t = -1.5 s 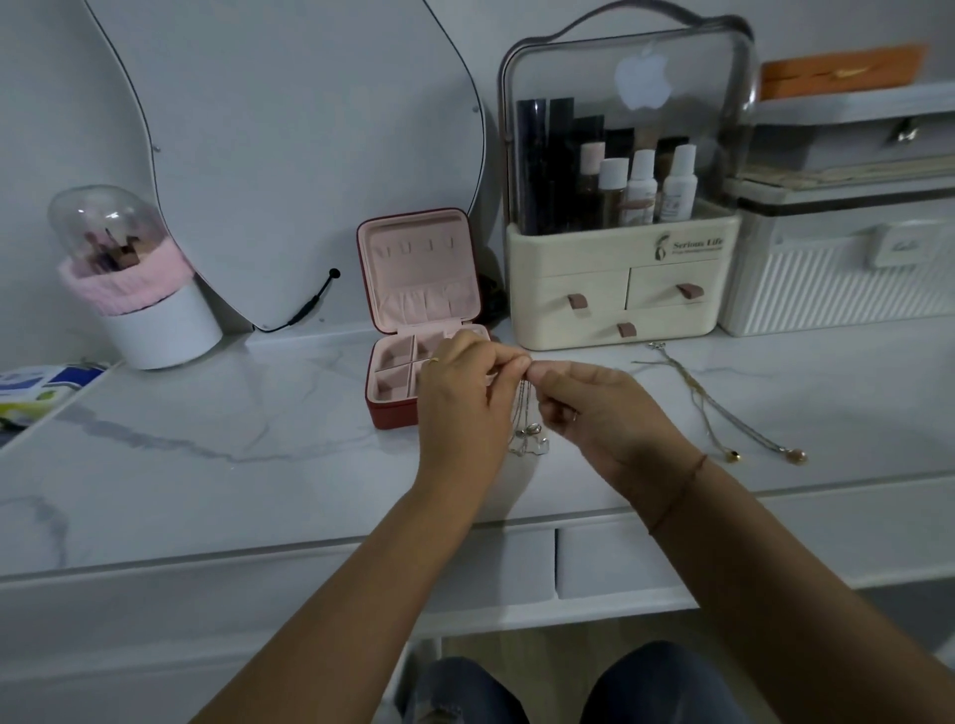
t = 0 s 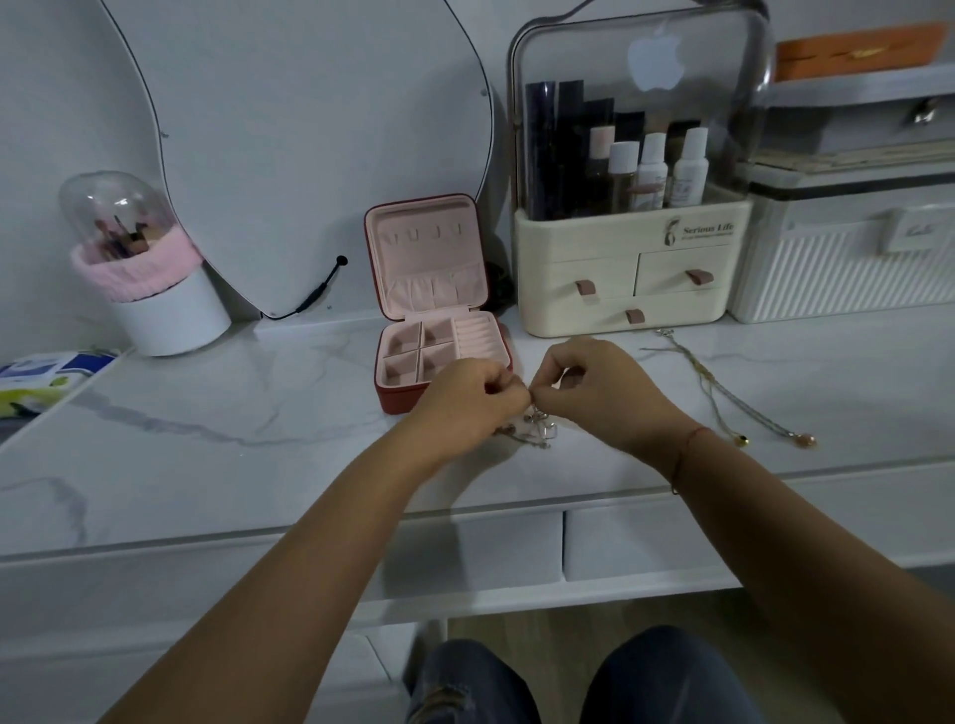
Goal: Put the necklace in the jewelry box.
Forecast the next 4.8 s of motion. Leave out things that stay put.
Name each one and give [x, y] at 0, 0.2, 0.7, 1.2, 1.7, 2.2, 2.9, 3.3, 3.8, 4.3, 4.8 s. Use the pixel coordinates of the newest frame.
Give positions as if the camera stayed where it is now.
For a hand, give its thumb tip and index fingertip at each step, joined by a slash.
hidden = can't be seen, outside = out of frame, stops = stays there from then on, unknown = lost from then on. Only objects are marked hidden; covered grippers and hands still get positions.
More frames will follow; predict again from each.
silver necklace with small gem pendant: [543, 422] [542, 429] [537, 416] [529, 402] [537, 390] [541, 388] [541, 372] [540, 358] [541, 361] [544, 358] [545, 343]
thin necklace with pearl charm: [530, 437] [532, 441] [540, 433] [519, 429] [534, 427] [534, 422] [533, 419] [536, 410] stops
left hand: [524, 394]/[530, 406] [523, 400]/[510, 398] [526, 381]/[531, 396] [518, 367]/[522, 377] [464, 342]/[466, 352] [445, 337]/[437, 347] [518, 386]/[509, 386] [492, 333]/[506, 361] [487, 331]/[496, 357] [481, 320]/[496, 352] [484, 322]/[499, 350]
right hand: [531, 393]/[534, 397] [523, 397]/[526, 399] [532, 371]/[530, 376] [545, 354]/[550, 362] [558, 346]/[558, 356] [591, 311]/[593, 317] [574, 291]/[571, 298] [541, 364]/[546, 361] [544, 354]/[552, 366] [544, 380]/[559, 368] [538, 360]/[573, 351]

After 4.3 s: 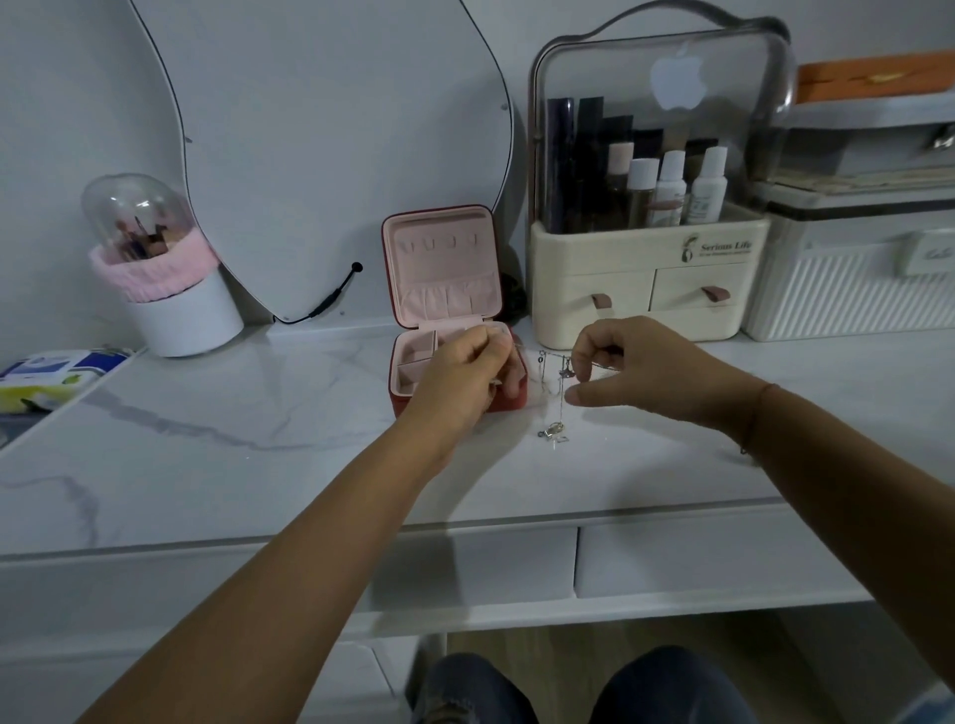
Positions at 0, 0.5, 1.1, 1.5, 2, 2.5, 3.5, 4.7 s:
silver necklace with small gem pendant: [563, 372] [564, 356] [569, 380] [589, 357] [587, 303] [627, 283] [677, 392] [699, 431]
left hand: [501, 332]/[516, 364] [503, 334]/[519, 362] [495, 328]/[515, 349] [486, 328]/[508, 351] [491, 293]/[514, 308] [567, 178]/[586, 191] [610, 307]/[612, 308] [708, 396]/[692, 360]
right hand: [562, 393]/[578, 381] [556, 373]/[592, 365] [565, 321]/[621, 365] [591, 287]/[622, 360] [593, 339]/[614, 319] [615, 371]/[606, 386] [703, 475]/[706, 464] [718, 488]/[734, 439]

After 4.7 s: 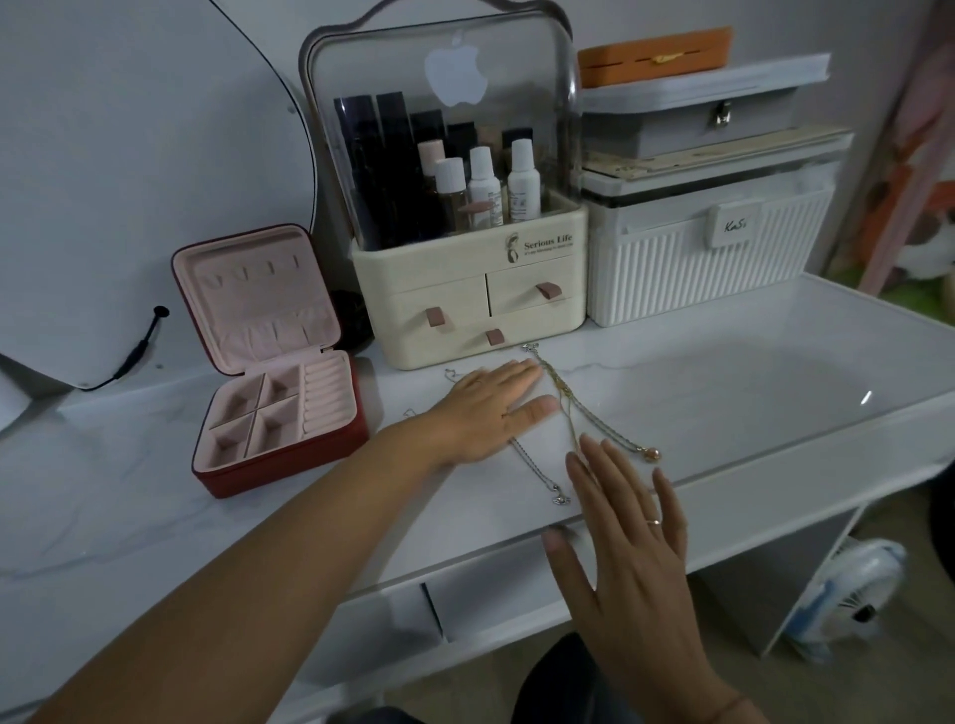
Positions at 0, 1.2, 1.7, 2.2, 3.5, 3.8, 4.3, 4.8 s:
thin necklace with pearl charm: hidden hidden [416, 446] [422, 458] [358, 417] [353, 422] [312, 408] [267, 362]
gold necklace with gold ball pendant: [566, 403] [541, 410] stops
left hand: [549, 402]/[539, 361] [537, 382]/[503, 359] [385, 447]/[405, 432] [402, 465]/[401, 458] [335, 377]/[335, 386] [311, 375]/[326, 383] [210, 305]/[219, 327] [142, 225]/[156, 239]
right hand: [549, 512]/[566, 451] [551, 503]/[556, 459] [436, 461]/[423, 428] [433, 441]/[411, 435] [313, 360]/[290, 372] [322, 351]/[294, 364] [348, 292]/[346, 311] [205, 193]/[200, 213]

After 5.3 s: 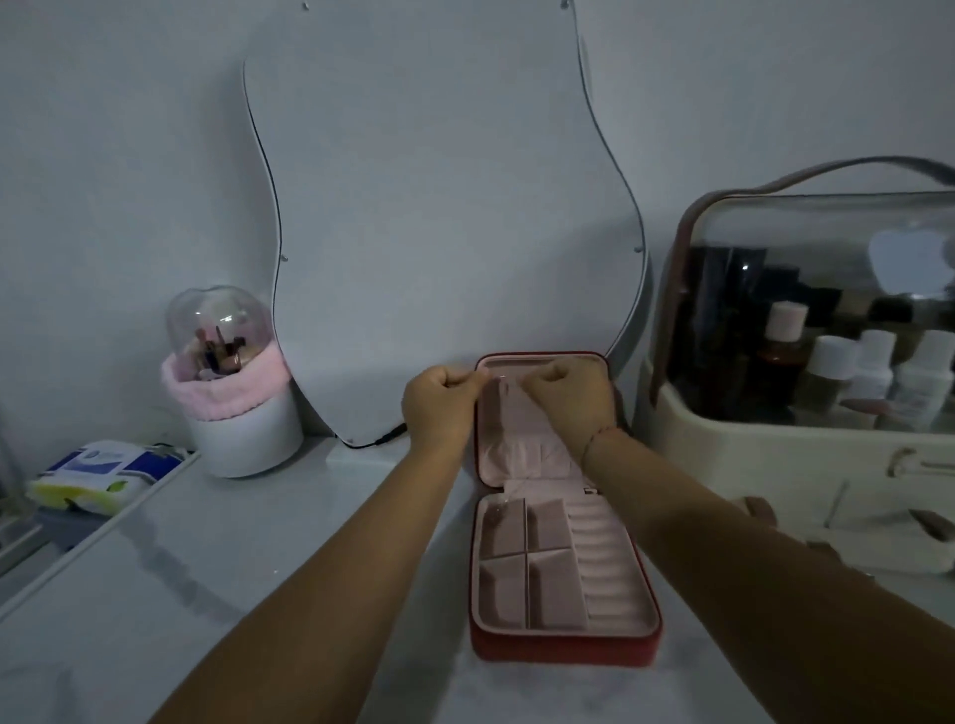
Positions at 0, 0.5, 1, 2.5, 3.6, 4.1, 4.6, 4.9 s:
silver necklace with small gem pendant: hidden hidden hidden outside [805, 622] [619, 438] [556, 432] [546, 442]
thin necklace with pearl charm: [504, 418] [512, 448] [532, 469] [504, 406] stops
left hand: [486, 367]/[477, 385] [489, 402]/[488, 420] [500, 423]/[511, 443] [472, 421]/[505, 450] [725, 405]/[766, 458] [625, 301]/[648, 333] [570, 342]/[566, 331] [545, 346]/[553, 352]
right hand: [520, 376]/[525, 387] [512, 404]/[514, 429] [544, 462]/[539, 493] [770, 572]/[776, 591] [745, 414]/[742, 453] [622, 278]/[625, 307] [561, 301]/[563, 333] [563, 322]/[567, 350]

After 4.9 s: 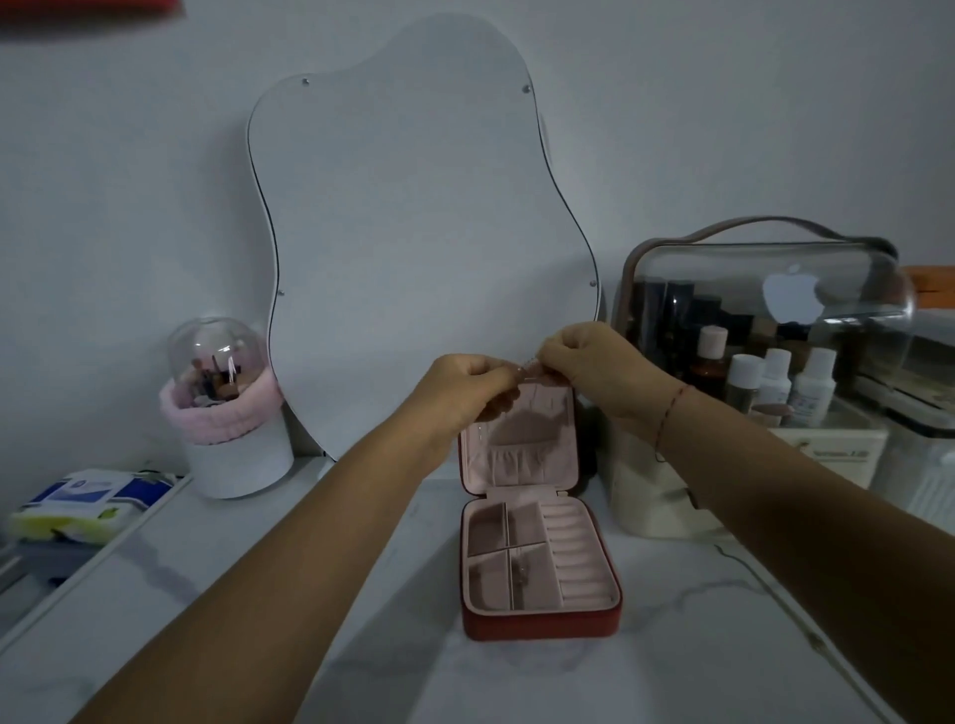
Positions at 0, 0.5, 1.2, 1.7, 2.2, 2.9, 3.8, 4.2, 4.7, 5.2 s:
silver necklace with small gem pendant: [525, 448] [514, 454] [512, 503] [526, 464] [509, 426] [519, 429] [519, 429] [519, 429] [519, 429] hidden
gold necklace with gold ball pendant: [813, 639] [813, 639] [813, 639] hidden hidden [815, 641] [782, 581] [699, 580] [624, 533] [564, 452]
left hand: [521, 369]/[527, 374] [494, 386]/[498, 395] [503, 423]/[505, 440] [486, 441]/[498, 466] [485, 425]/[493, 461] [547, 473]/[568, 513] [676, 512]/[704, 555] [726, 559]/[743, 587] [642, 495]/[651, 507] [578, 411]/[584, 420]
right hand: [535, 349]/[539, 372] [523, 400]/[528, 413] [504, 453]/[496, 470] [536, 467]/[537, 489] [528, 414]/[513, 410] [790, 604]/[808, 615] [796, 570]/[794, 594] [726, 547]/[726, 579] [659, 511]/[661, 540] [597, 434]/[599, 458]

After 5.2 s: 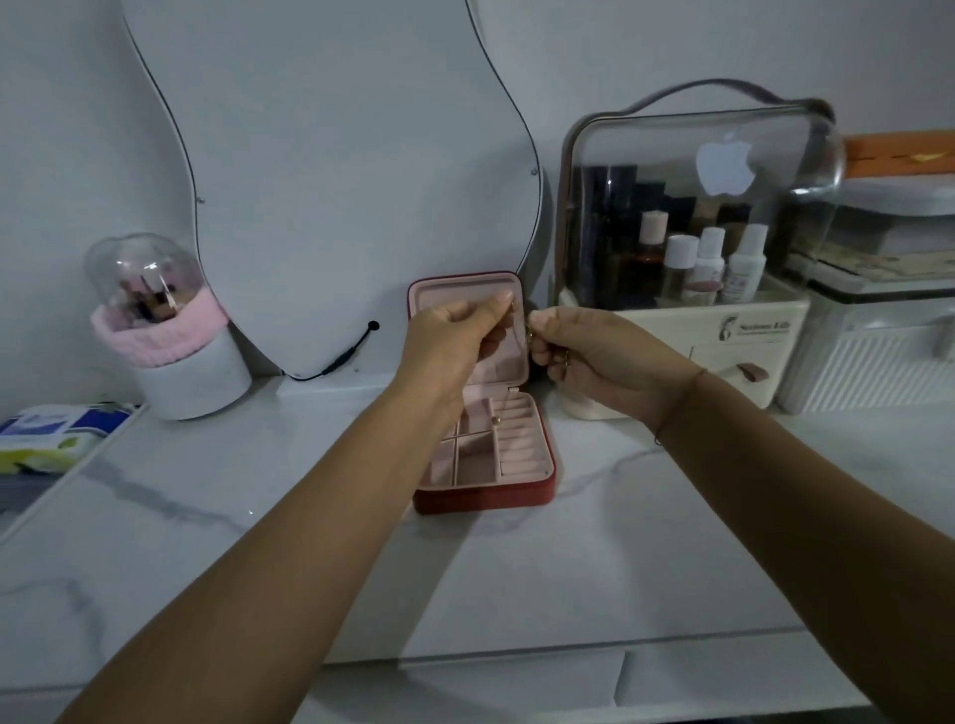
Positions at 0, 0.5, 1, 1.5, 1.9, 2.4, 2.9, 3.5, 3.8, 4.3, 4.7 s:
gold necklace with gold ball pendant: [515, 351] [515, 385] [501, 381] [503, 356] [489, 340] [485, 343] [482, 345] [479, 343] [481, 343] [480, 350] [481, 361]
left hand: [510, 295]/[515, 304] [469, 314]/[480, 324] [472, 299]/[483, 303] [467, 296]/[476, 304] [459, 268]/[467, 275] [472, 265]/[475, 278] [464, 294]/[468, 297] [460, 303]/[462, 302] [456, 294]/[461, 293] [465, 319]/[472, 321] [454, 337]/[460, 360]
right hand: [529, 318]/[530, 338] [507, 336]/[501, 347] [474, 331]/[473, 340] [499, 303]/[490, 323] [498, 269]/[489, 287] [483, 247]/[493, 269] [500, 297]/[499, 302] [499, 284]/[500, 292] [496, 290]/[497, 298] [486, 320]/[489, 338] [469, 389]/[475, 407]

